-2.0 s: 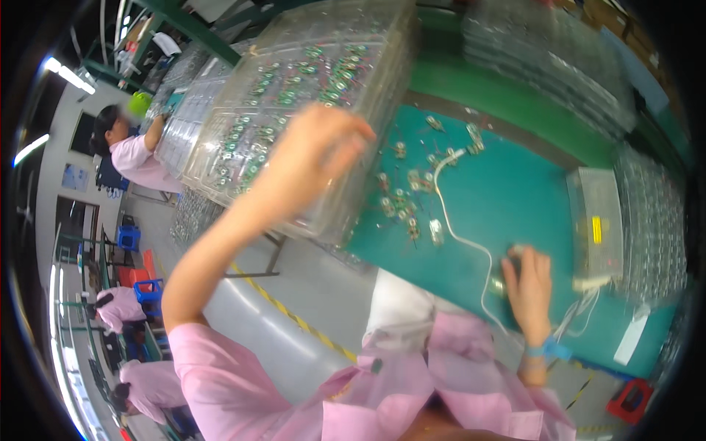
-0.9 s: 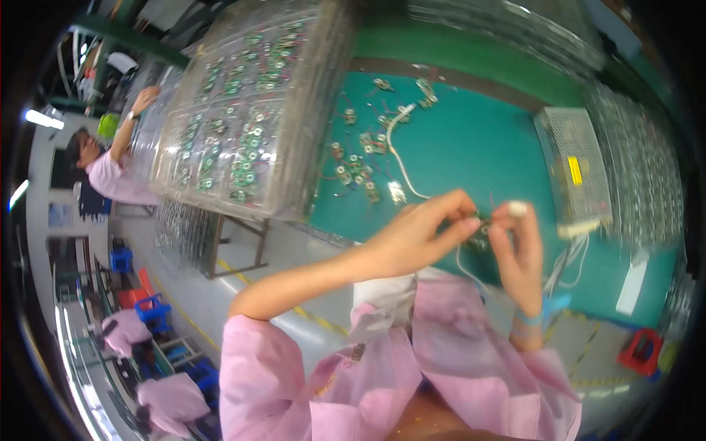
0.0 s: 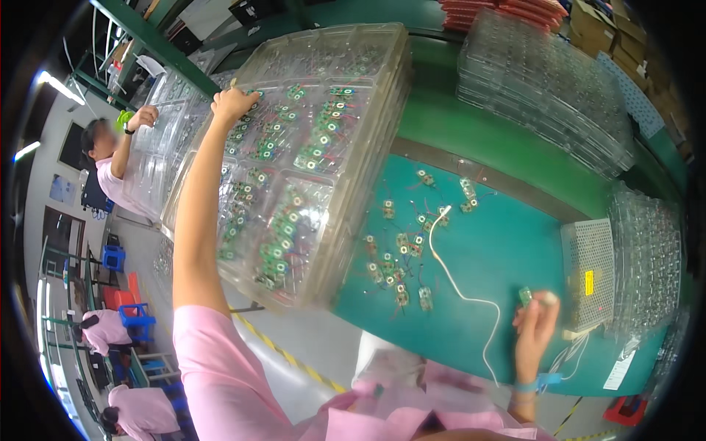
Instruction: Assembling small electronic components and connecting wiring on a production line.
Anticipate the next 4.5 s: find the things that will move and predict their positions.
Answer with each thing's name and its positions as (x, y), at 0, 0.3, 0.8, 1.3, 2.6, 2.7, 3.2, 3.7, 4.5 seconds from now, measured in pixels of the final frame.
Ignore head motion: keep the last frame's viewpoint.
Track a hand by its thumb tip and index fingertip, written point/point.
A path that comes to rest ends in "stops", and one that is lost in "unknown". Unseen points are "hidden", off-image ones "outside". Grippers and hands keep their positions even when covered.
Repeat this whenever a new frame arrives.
small green circuit board: (525, 295) (525, 295) (457, 342) (166, 194) (186, 208) (185, 211) hidden hidden hidden
white power cable: (459, 293) (459, 293) (459, 293) (459, 293) (459, 293) (459, 293) (463, 298) (423, 350) (421, 367)
small green circuit board: (426, 299) (426, 299) (426, 299) (426, 299) (426, 299) (426, 299) (426, 299) (426, 299) (441, 303)
left hand: (254, 95)/(241, 97) (240, 81)/(230, 83) (450, 363)/(456, 346) (160, 187)/(165, 188) (177, 205)/(176, 200) (180, 211)/(179, 205) (324, 351)/(339, 349) (382, 310)/(410, 305) (372, 352)/(387, 356)
right hand: (533, 304)/(534, 296) (533, 303)/(534, 291) (467, 359)/(480, 334) (505, 338)/(509, 315) (490, 346)/(493, 326) (486, 347)/(488, 326) (476, 300)/(485, 286) (445, 361)/(450, 350) (460, 313)/(461, 302)

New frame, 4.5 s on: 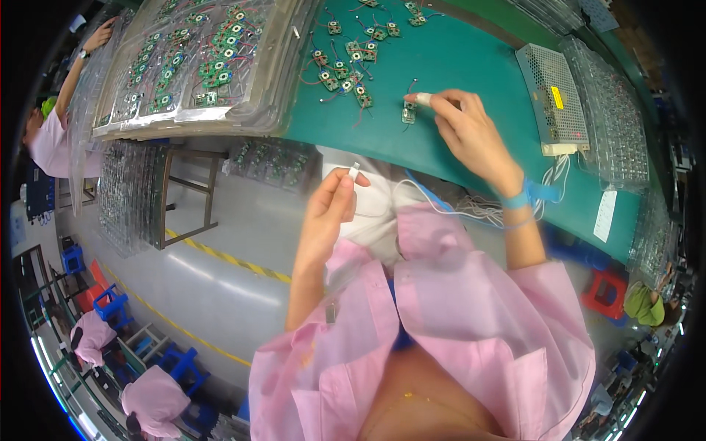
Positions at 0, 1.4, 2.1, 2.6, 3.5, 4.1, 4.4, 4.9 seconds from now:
white power cable: (406, 182) (447, 226) (448, 223) (402, 239) (388, 185) (392, 190) (398, 222) (397, 178)
small green circuit board: (409, 110) (422, 208) (410, 207) (408, 195) (455, 106) stops
small green circuit board: (363, 97) (363, 97) (363, 97) (363, 97) (364, 95) (405, 126) (409, 148) (406, 160)
left hand: (344, 177)/(362, 182) (399, 201)/(404, 217) (397, 205)/(403, 214) (380, 200)/(396, 200) (315, 179)/(329, 199) (353, 167)/(367, 177) (385, 172)/(398, 165) (389, 186)/(397, 178)
right hand: (433, 120)/(431, 106) (426, 206)/(428, 212) (415, 203)/(413, 205) (419, 185)/(419, 215) (370, 95)/(387, 85) (416, 119)/(407, 128) (421, 146)/(409, 154) (413, 164)/(400, 174)

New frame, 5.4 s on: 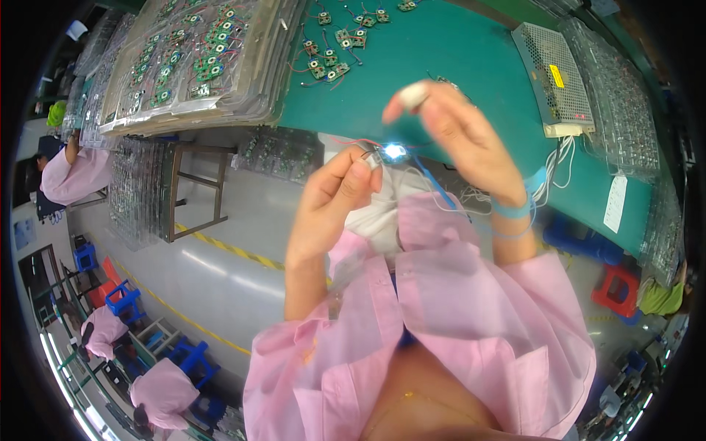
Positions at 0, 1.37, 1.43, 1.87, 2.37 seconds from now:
white power cable: (415, 174) (416, 191) (412, 191) (401, 185) (400, 183)
small green circuit board: (392, 152) (455, 70) (449, 71) stops
left hand: (359, 168)/(375, 169) (341, 167)/(351, 182) (340, 168)/(351, 183) (330, 172)/(342, 186) (322, 173)/(336, 187)
right hand: (421, 110)/(400, 117) (461, 81)/(470, 74) (461, 86)/(469, 78) (384, 74)/(381, 58) (374, 76)/(384, 69)

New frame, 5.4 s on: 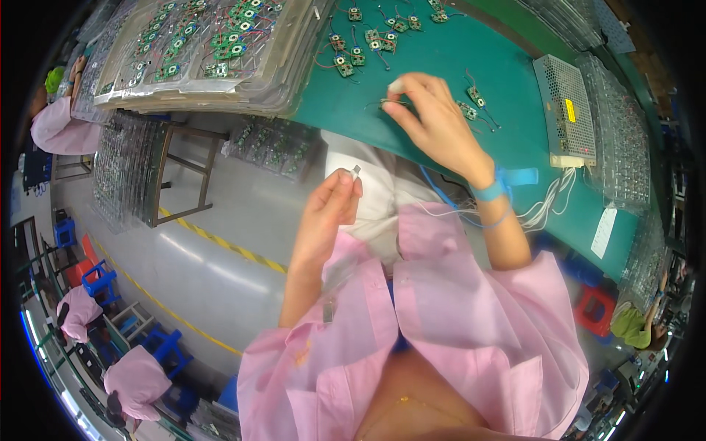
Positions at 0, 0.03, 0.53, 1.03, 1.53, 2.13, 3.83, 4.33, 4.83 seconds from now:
white power cable: (413, 205) (412, 206) (442, 228) (442, 231) (442, 223) (448, 209) hidden hidden (427, 200)
small green circuit board: (389, 103) (392, 104) (413, 179) (416, 182) (389, 182) (416, 166) hidden hidden hidden
small green circuit board: hidden hidden hidden hidden hidden (391, 40) (391, 40) (371, 32) (426, 43)
left hand: (348, 175)/(360, 191) (348, 174)/(361, 189) (383, 177)/(398, 188) (388, 183)/(398, 195) (375, 184)/(379, 197) (379, 161)/(389, 175) unknown
right hand: (399, 98)/(402, 86) (399, 103)/(401, 90) (420, 171)/(403, 168) (422, 172)/(410, 181) (399, 179)/(401, 188) (444, 136)/(428, 177) (447, 70)/(446, 53) (378, 40)/(386, 34) (434, 38)/(425, 47)

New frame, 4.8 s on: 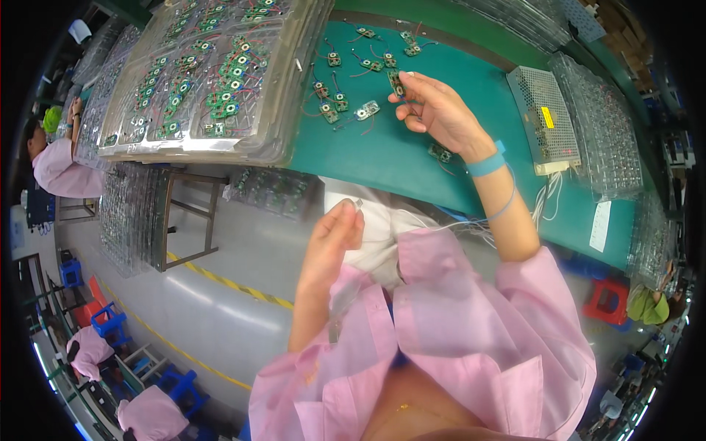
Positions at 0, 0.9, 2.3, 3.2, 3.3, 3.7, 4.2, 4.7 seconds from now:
white power cable: (417, 229) (440, 247) (424, 235) (409, 233) (407, 230) (382, 195) (388, 200) (392, 204)
small green circuit board: (396, 84) (414, 218) (457, 112) (460, 118) stops
small green circuit board: (366, 110) (366, 110) (366, 110) (394, 95) (401, 115) (396, 174) (403, 187) (403, 193)
left hand: (348, 205)/(357, 223) (391, 216)/(402, 232) (351, 214)/(359, 235) (339, 209)/(351, 227) (341, 206)/(354, 222) (378, 203)/(389, 199) (388, 212)/(394, 203) (387, 212)/(387, 202)
right hand: (404, 77)/(397, 86) (418, 213)/(410, 219) (467, 116)/(474, 117) (395, 113)/(394, 110) (403, 124)/(398, 130) (406, 181)/(398, 192) (412, 191)/(388, 186) (411, 195)/(394, 207)

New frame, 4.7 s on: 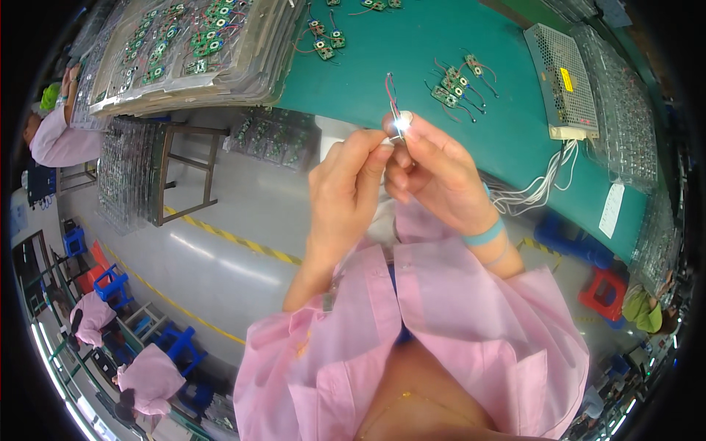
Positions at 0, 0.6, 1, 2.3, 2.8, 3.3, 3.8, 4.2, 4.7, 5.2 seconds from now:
white power cable: (388, 142) (425, 172) (397, 157) (415, 176) (404, 166) (392, 155) (366, 125) (372, 130) (372, 135) (402, 147)
small green circuit board: (400, 127) (407, 143) (416, 151) (473, 64) (473, 64) (473, 64) (473, 64) (473, 64) (473, 64) hidden
small green circuit board: (338, 40) (338, 40) (338, 40) (338, 40) (338, 37) (365, 31) (378, 104) (389, 111) (381, 109) (375, 126)
left hand: (382, 151)/(383, 140) (377, 149)/(387, 167) (377, 156)/(390, 178) (325, 142)/(336, 163) unknown
right hand: (409, 131)/(388, 142) (438, 98)/(423, 96) (410, 147)/(395, 174) (491, 51)/(497, 43) (340, 36)/(358, 30) (366, 35)/(372, 45) (392, 102)/(380, 115) (402, 108)/(389, 120) (386, 114)/(368, 128) (427, 78)/(402, 85)

